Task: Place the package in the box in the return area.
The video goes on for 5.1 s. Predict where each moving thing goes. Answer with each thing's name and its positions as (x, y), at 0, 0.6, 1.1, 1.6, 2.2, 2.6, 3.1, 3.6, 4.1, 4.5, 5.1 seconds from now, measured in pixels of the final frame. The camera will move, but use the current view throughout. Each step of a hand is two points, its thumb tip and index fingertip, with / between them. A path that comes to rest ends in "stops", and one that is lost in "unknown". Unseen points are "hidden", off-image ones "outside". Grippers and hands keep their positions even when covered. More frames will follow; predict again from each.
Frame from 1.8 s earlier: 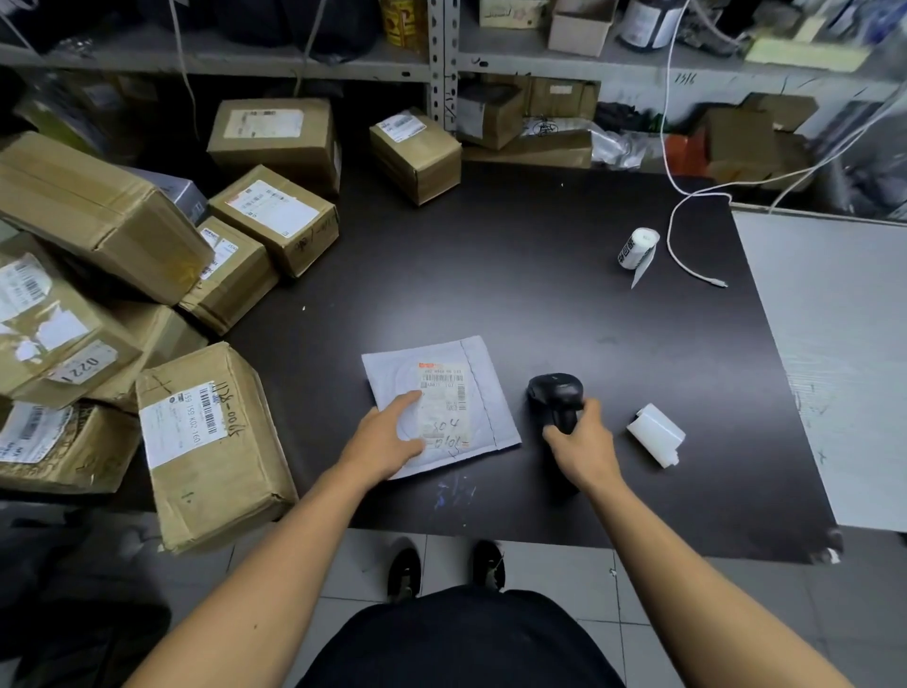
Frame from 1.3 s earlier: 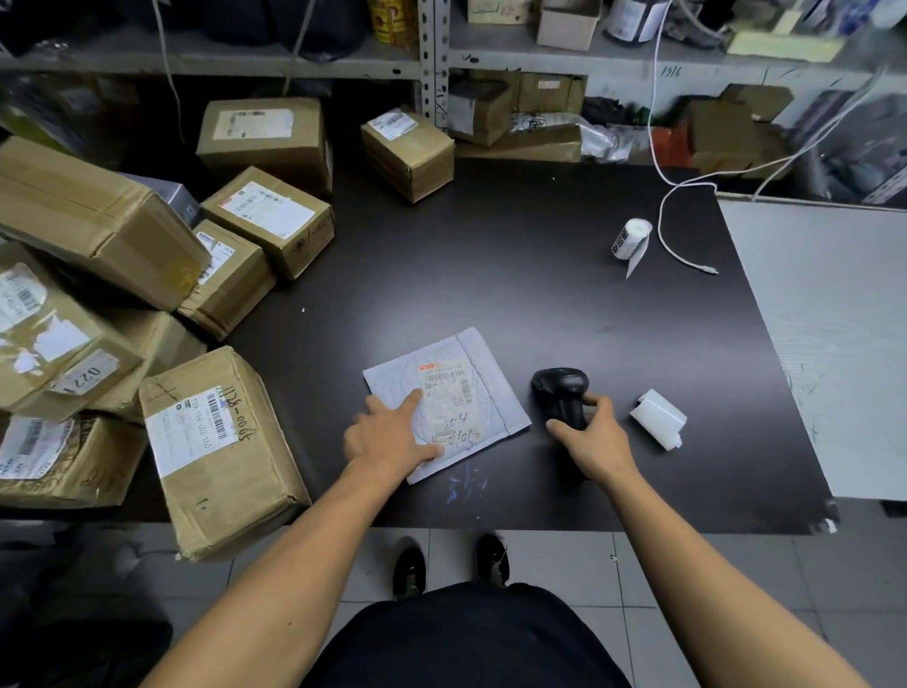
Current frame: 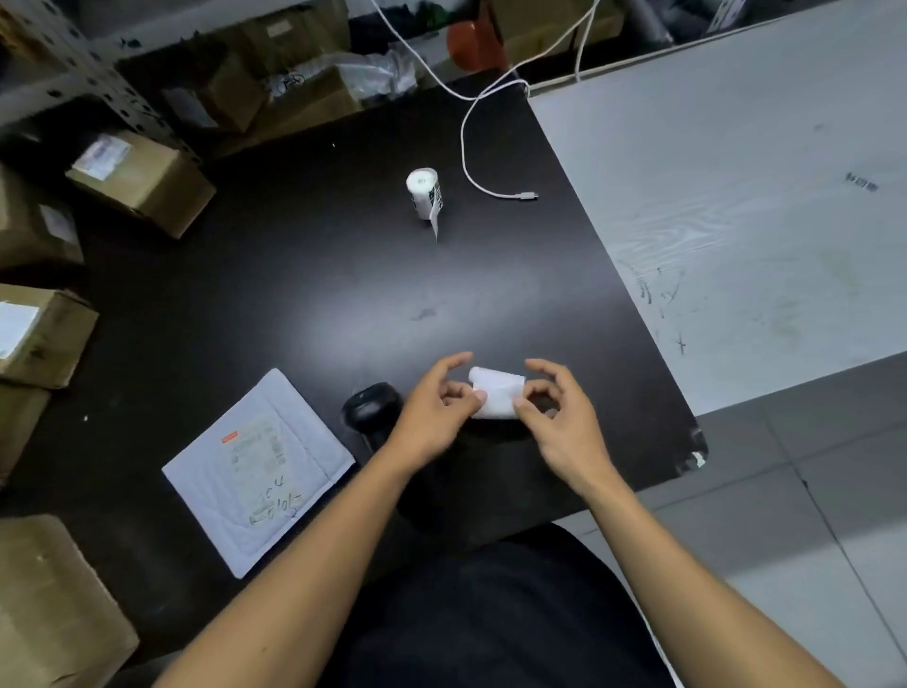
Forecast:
loose white label roll: (496, 393) (520, 383) (526, 382) (521, 389) (517, 408) (517, 415) (512, 407) (496, 406) stops
white return sticker: hidden hidden (527, 367) (523, 369) (519, 384) (526, 382) (578, 341) (526, 378) (300, 469) (223, 513) (190, 471)
left hand: (479, 394)/(473, 356) (510, 375)/(495, 328) (503, 377)/(495, 322) (513, 370)/(489, 315) (514, 384)/(514, 308) (510, 385)/(514, 310) (488, 381)/(475, 317) (504, 369)/(489, 312) (284, 467)/(240, 422) (209, 515)/(162, 486) (185, 473)/(140, 453)
right hand: (516, 402)/(523, 365) (537, 386)/(548, 350) (539, 369)/(556, 340) (516, 382)/(520, 351) (514, 390)/(507, 351) (525, 381)/(525, 348) (601, 327)/(619, 297) (536, 346)/(538, 309) (301, 455)/(288, 419) (221, 496)/(208, 464) (188, 460)/(179, 434)

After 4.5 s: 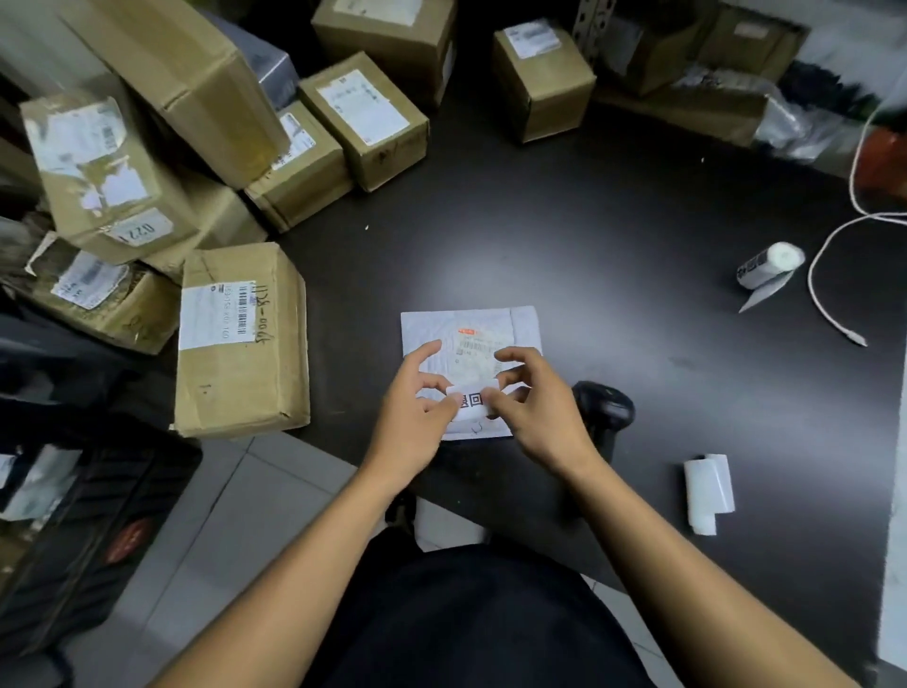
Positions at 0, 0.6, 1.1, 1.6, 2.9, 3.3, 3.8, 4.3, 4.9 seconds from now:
white padded mailer: (471, 369) (471, 369) (453, 368) (454, 372) (249, 543) outside outside outside outside
white return sticker: (473, 400) (418, 324) (401, 318) (401, 324) (55, 643) outside outside outside outside
left hand: (458, 391)/(442, 342) (425, 334)/(403, 291) (401, 331)/(382, 297) (421, 378)/(398, 328) (235, 613)/(138, 546) outside outside outside outside
right hand: (485, 388)/(494, 357) (435, 326)/(437, 299) (477, 309)/(487, 287) (474, 363)/(503, 324) (303, 583)/(287, 474) outside outside outside outside

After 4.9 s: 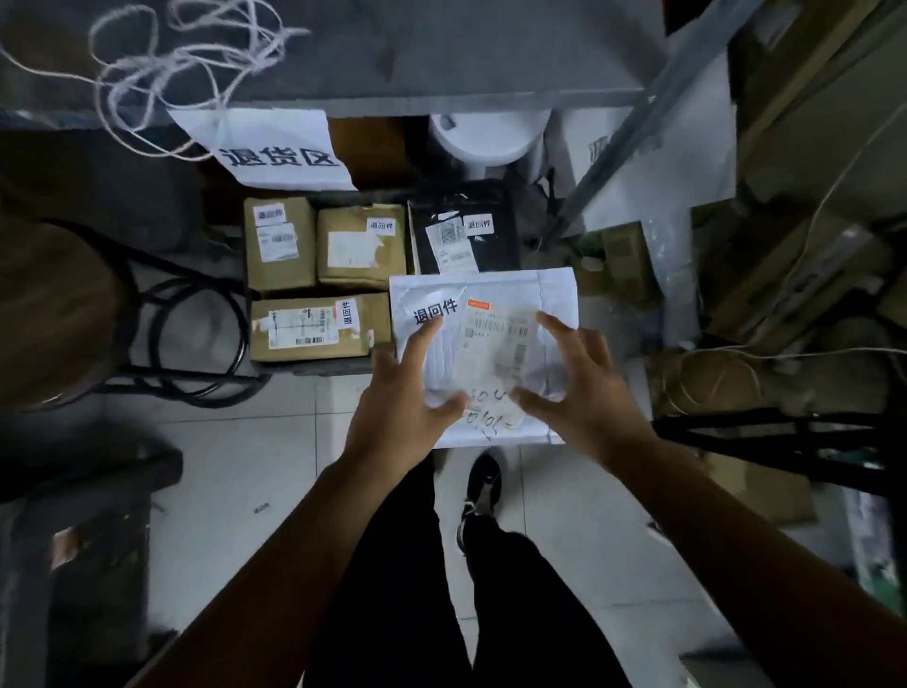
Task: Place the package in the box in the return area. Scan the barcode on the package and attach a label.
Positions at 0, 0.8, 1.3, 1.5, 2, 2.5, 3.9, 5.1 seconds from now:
white padded mailer: (485, 356) (464, 235) (461, 234) (461, 234) (461, 234) (461, 234) (461, 234) hidden
white return sticker: (434, 309) (436, 204) (441, 195) (441, 195) hidden hidden hidden hidden
left hand: (470, 391)/(434, 310) (456, 253)/(435, 209) (459, 245)/(436, 204) (483, 243)/(461, 201) (698, 318)/(715, 225) outside outside outside
right hand: (512, 393)/(542, 309) (480, 250)/(491, 205) (488, 246)/(503, 199) (511, 246)/(533, 197) (787, 371)/outside outside outside outside

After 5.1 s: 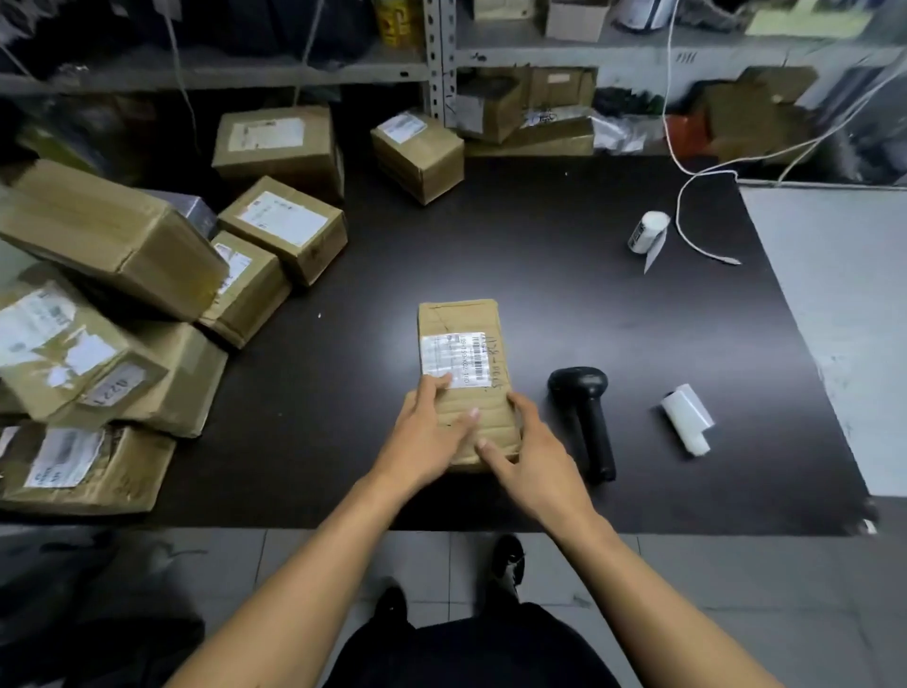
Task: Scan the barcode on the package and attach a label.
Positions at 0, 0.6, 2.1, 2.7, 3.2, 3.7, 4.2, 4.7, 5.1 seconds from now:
black barcode scanner: (587, 409) (580, 400) (543, 349) (550, 393) stops
loose white label roll: (687, 418) (687, 418) (687, 418) (687, 418) (687, 418) (688, 417) (668, 415) (671, 437) (675, 416)
long cardboard box with handwriting: (465, 380) (475, 368) (425, 346) (428, 358) stops
left hand: (474, 407)/(447, 370) (486, 400)/(464, 346) (428, 392)/(416, 317) (451, 399)/(408, 333) (448, 391)/(411, 317) (634, 410)/(634, 355) (692, 396)/(673, 358) (686, 432)/(706, 366) (691, 402)/(687, 351)
right hand: (479, 437)/(510, 387) (576, 394)/(589, 369) (549, 377)/(548, 361) (534, 408)/(562, 385) (545, 417)/(586, 392) (681, 437)/(700, 425) (713, 416)/(721, 403) (719, 412)/(728, 390) (724, 409)/(742, 382)

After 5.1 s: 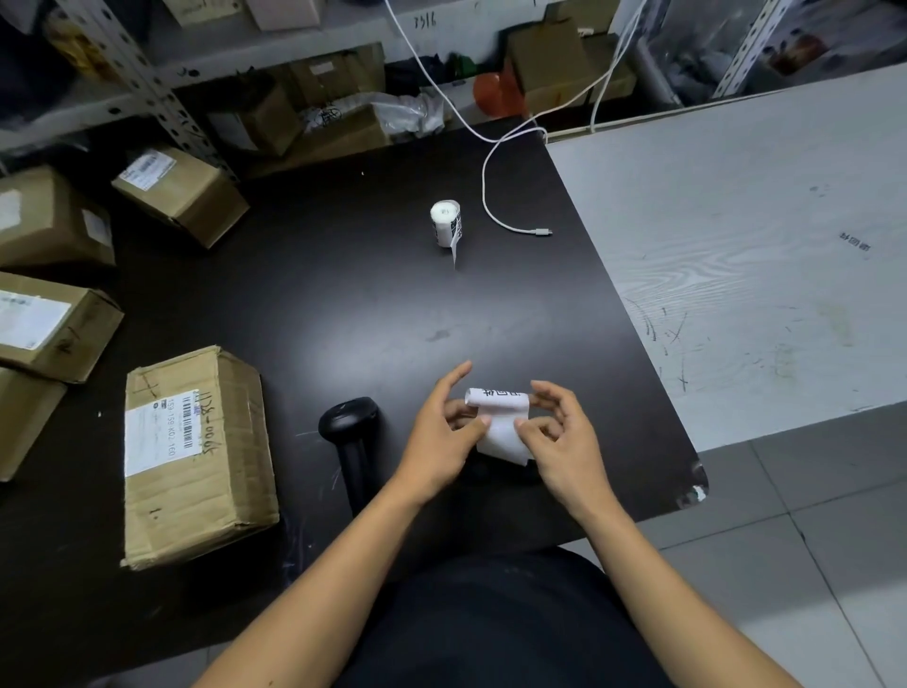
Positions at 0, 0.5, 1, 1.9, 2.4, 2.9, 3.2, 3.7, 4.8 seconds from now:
loose white label roll: (500, 423) (502, 432) (489, 432) (490, 450) (499, 431) (449, 372) (476, 362) stops
white return sticker: (499, 396) (499, 410) (486, 407) (494, 430) (552, 398) (536, 412) (492, 409) (256, 453) (167, 504)
left hand: (485, 420)/(473, 363) (488, 419)/(470, 369) (486, 413)/(465, 359) (477, 440)/(497, 370) (468, 434)/(461, 374) (472, 388)/(460, 342) (446, 388)/(461, 366) (224, 458)/(185, 410) (131, 497)/(86, 446)
right hand: (518, 418)/(528, 386) (518, 406)/(531, 386) (493, 421)/(497, 395) (501, 436)/(499, 409) (567, 392)/(582, 371) (540, 392)/(544, 351) (493, 383)/(494, 339) (289, 424)/(294, 399) (191, 474)/(219, 428)

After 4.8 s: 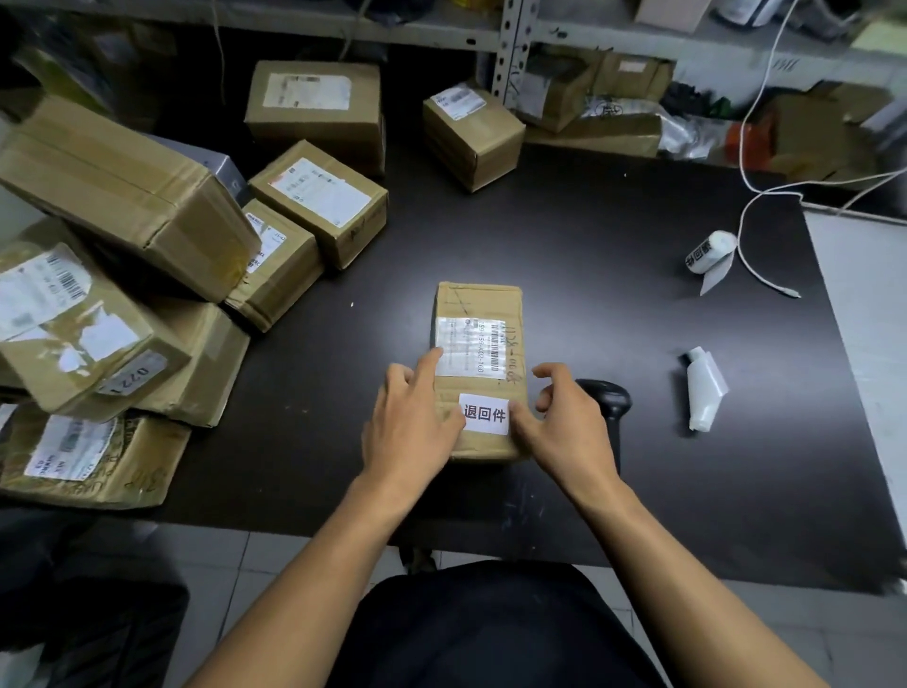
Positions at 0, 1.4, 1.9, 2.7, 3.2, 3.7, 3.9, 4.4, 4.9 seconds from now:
long cardboard box with handwriting: (479, 370) (306, 656) outside outside outside outside outside outside outside
white return sticker: (483, 414) outside outside outside outside outside outside outside outside
left hand: (458, 397)/(433, 337) outside outside outside outside outside outside outside outside
right hand: (511, 396)/(534, 365) outside/(312, 641) outside outside outside outside outside outside outside

